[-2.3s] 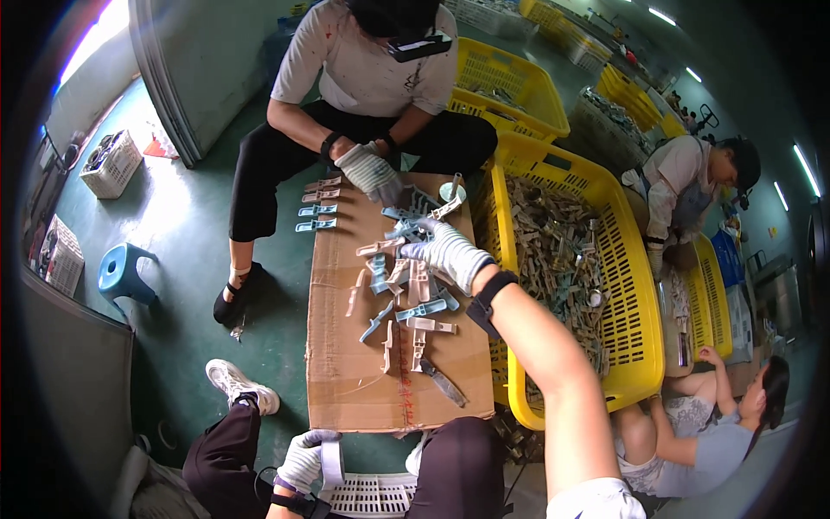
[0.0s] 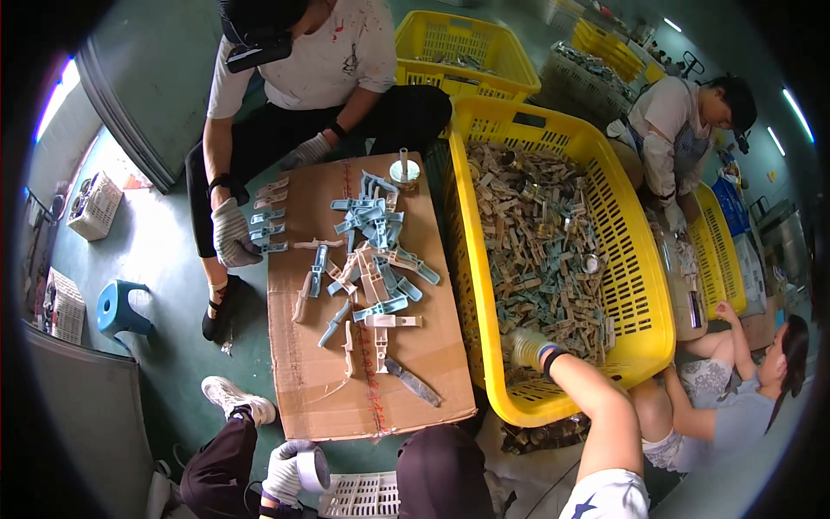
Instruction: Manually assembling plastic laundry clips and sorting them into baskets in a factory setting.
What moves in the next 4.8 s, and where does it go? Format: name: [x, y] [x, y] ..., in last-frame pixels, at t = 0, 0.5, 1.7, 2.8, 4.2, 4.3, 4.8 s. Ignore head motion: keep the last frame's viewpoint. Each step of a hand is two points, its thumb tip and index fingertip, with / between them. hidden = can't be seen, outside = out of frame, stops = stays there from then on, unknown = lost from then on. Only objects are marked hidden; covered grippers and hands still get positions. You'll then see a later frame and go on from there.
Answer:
white tape roll: [313, 470] [321, 464] [325, 460] [335, 460] [330, 454] stops
handful of beige plastic clip parts: hidden hidden [567, 282] [333, 232] [374, 245] stops
left hand: [320, 451]/[316, 444] [321, 453]/[318, 445] [330, 441]/[330, 434] [335, 447]/[339, 437] [332, 439]/[333, 428] [331, 438]/[331, 428] [324, 436]/[324, 430]
right hand: [526, 353]/[522, 341] [516, 363]/[510, 338] [550, 311]/[549, 294] [363, 245]/[370, 212] [468, 333]/[468, 303] [493, 347]/[495, 320] [574, 449]/[578, 440]

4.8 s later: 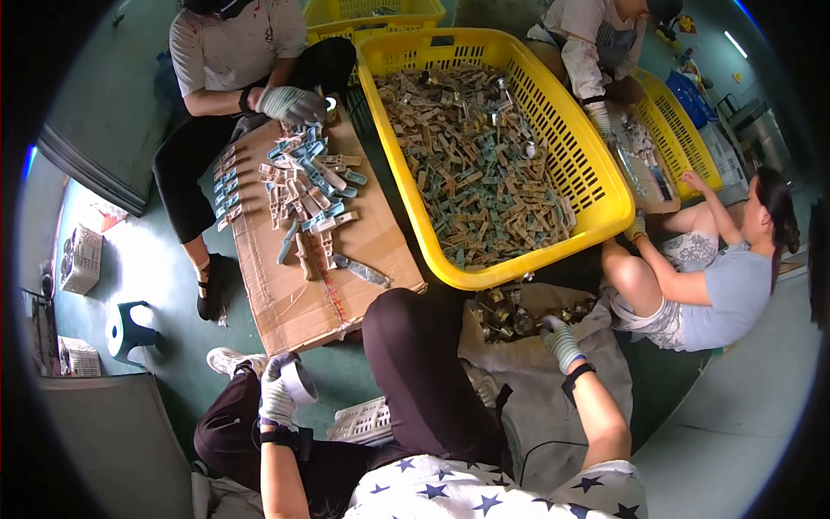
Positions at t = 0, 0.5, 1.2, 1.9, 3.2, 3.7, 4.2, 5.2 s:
pair of round metal parts with stems: hidden hidden hidden [332, 143] [383, 49] [334, 115] [328, 122] [326, 126]
left hand: [289, 367]/[287, 362] [284, 378]/[280, 371] [287, 376]/[281, 370] [300, 375]/[295, 368] [298, 370]/[294, 363] [302, 381]/[296, 374] [304, 383]/[297, 371] [295, 380]/[291, 371]
right hand: [539, 329]/[540, 321] [470, 305]/[468, 297] [465, 298]/[467, 292] [347, 138]/[351, 133] [392, 18]/[397, 15] [334, 98]/[339, 94] [332, 114]/[334, 93] [588, 188]/[600, 180]

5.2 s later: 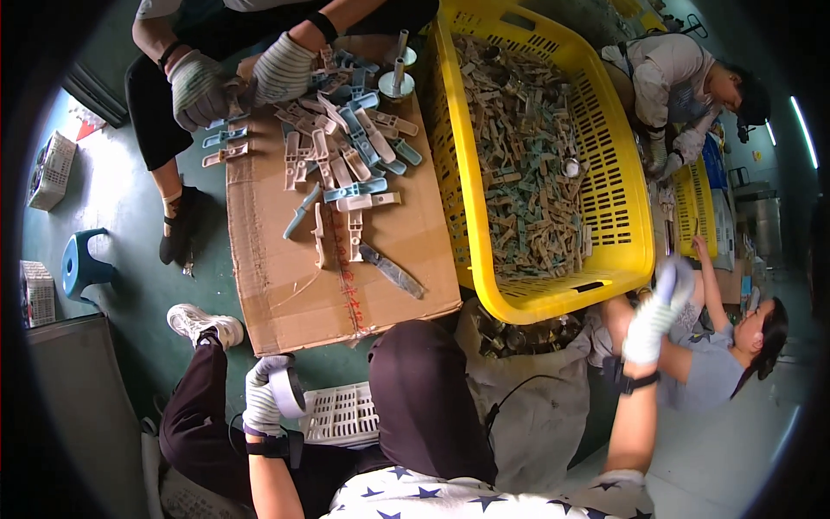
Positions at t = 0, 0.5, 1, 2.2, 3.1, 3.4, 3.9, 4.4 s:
round metal part with stem: hidden hidden hidden hidden [527, 372] [439, 114] [409, 107] [406, 109]
right hand: [669, 270]/[676, 262] [497, 326]/[494, 314] [471, 339]/[471, 328] [476, 347]/[478, 333] [550, 363]/[544, 350] [463, 105]/[465, 97] [410, 105]/[416, 89] [504, 338]/[495, 340]

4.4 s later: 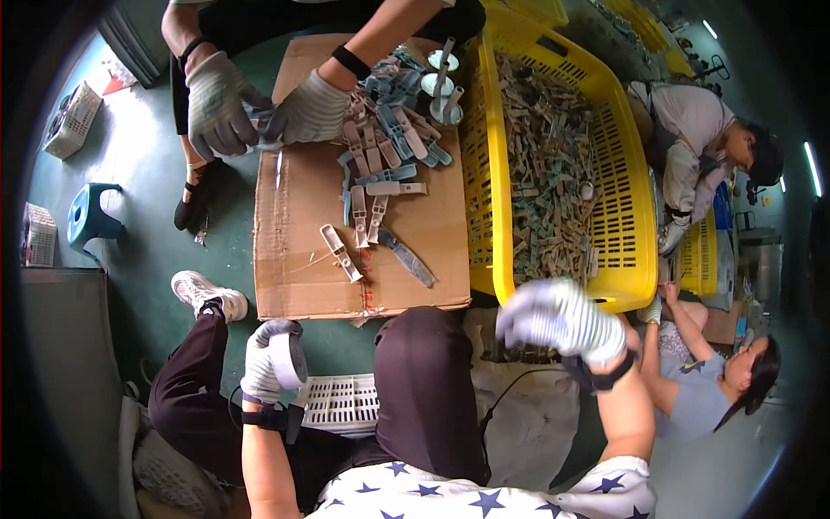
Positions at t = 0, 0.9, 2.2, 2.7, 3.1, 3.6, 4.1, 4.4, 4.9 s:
white tape roll: [288, 362] [295, 353] [312, 368] [305, 372] [296, 377] [305, 379] [317, 376] [310, 387] [302, 375]
left hand: [294, 340]/[294, 332] [298, 329]/[301, 320] [311, 350]/[312, 337] [308, 354]/[310, 340] [300, 357]/[299, 349] [309, 357]/[309, 352] [321, 353]/[327, 353] [316, 361]/[318, 357] [309, 349]/[314, 338]
right hand: [520, 328]/[510, 330] [408, 265]/[415, 252] [306, 317]/[310, 310] [412, 275]/[405, 247] [537, 373]/[534, 367] [525, 349]/[529, 337] [509, 348]/[513, 335] [491, 339]/[495, 322] [539, 378]/[543, 367]

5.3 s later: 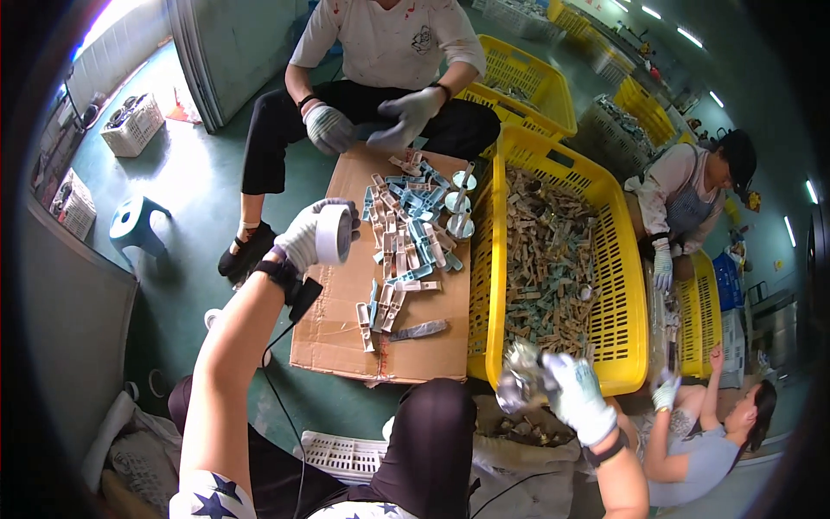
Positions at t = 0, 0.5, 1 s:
white tape roll: [333, 235] [341, 226] [347, 214]
round metal part with stem: [521, 379] [457, 275] [447, 269]
left hand: [339, 206]/[346, 207] [354, 200]/[361, 203] [359, 183]/[365, 184]
right hand: [552, 385]/[544, 362] [486, 252]/[487, 253] [481, 249]/[479, 247]

